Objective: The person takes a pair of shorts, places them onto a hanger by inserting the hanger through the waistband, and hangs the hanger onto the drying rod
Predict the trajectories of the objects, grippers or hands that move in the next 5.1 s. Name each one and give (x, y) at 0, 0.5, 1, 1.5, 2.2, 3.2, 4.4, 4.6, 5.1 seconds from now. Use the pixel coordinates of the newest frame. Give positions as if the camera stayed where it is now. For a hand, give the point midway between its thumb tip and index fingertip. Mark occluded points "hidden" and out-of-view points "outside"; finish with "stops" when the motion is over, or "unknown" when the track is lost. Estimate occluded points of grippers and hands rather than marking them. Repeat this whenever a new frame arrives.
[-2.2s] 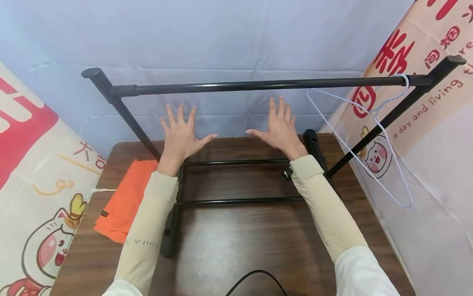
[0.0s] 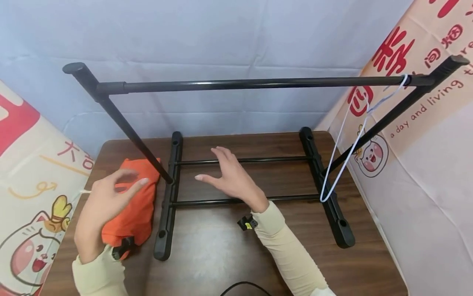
orange shorts: (135, 207) (135, 207) (135, 207) (123, 201) (124, 205) (126, 199) (133, 186) (140, 183) (178, 184)
left hand: (148, 177) (125, 183) (118, 187) (119, 189) (120, 192) (123, 192) (131, 196) (143, 196) (176, 185)
right hand: (211, 162) (185, 184) (159, 199) (150, 189) (143, 197) (140, 195) (152, 202) (162, 202) (191, 191)

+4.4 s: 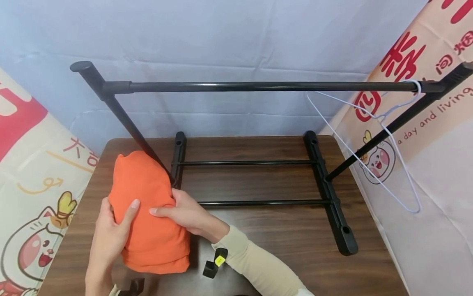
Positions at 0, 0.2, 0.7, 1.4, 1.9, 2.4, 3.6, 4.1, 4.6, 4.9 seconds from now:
orange shorts: (148, 210) (157, 211) (187, 202) (212, 191) (219, 189) (224, 178) (220, 184) (232, 206) (243, 178) (242, 177)
left hand: (136, 198) (147, 198) (180, 188) (206, 177) (210, 179) (212, 177) (204, 169) (216, 180) (212, 179) (219, 179)
right hand: (156, 204) (166, 204) (195, 193) (221, 184) (227, 182) (235, 175) (258, 163) (238, 184) (256, 172) (252, 170)

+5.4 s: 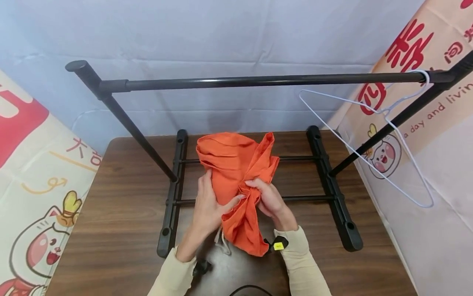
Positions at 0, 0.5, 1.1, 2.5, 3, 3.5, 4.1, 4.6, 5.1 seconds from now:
orange shorts: (239, 183) (240, 189) (241, 188) (214, 171) (220, 171) (227, 171) (231, 189) (234, 193) (227, 192)
left hand: (233, 181) (229, 184) (200, 176) (214, 167) (226, 175) (201, 162) (231, 182) (223, 187) (212, 185)
right hand: (250, 180) (258, 176) (293, 171) (229, 178) (250, 166) (259, 167) (250, 180) (292, 142) (292, 155)

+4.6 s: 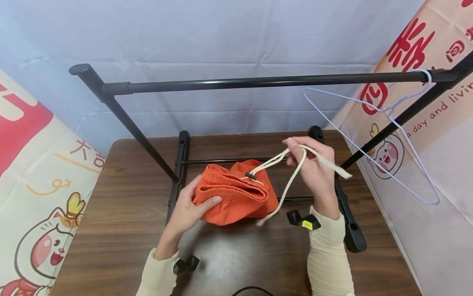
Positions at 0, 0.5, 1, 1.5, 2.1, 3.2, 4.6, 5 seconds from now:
orange shorts: (235, 193) (229, 193) (227, 191) (225, 181) (231, 179) (231, 181) (246, 170) (249, 160)
left hand: (224, 188) (213, 186) (211, 183) (212, 172) (224, 175) (210, 177) (195, 173) (179, 162)
right hand: (293, 142) (294, 155) (301, 156) (263, 179) (240, 171) (258, 171) (300, 152) (324, 149)

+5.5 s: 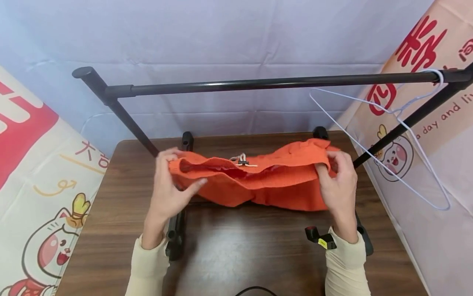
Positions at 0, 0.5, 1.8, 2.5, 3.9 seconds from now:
orange shorts: (253, 177) (253, 186) (256, 200) stops
left hand: (197, 168) (209, 189) (218, 197) (218, 198) (221, 203)
right hand: (325, 156) (310, 167) (357, 148) (419, 106) unknown

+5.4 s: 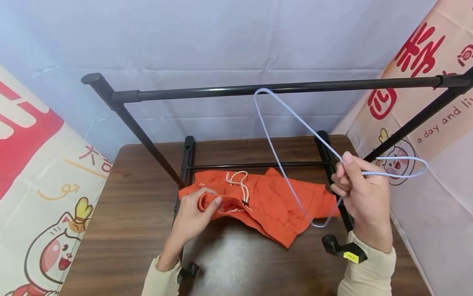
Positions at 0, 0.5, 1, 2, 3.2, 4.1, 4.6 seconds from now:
orange shorts: hidden (258, 201) (259, 200) (258, 197) (258, 203) (222, 171) (232, 180)
light blue wire hanger: hidden (287, 181) (300, 199) (262, 211) (269, 197) (190, 148) (196, 154)

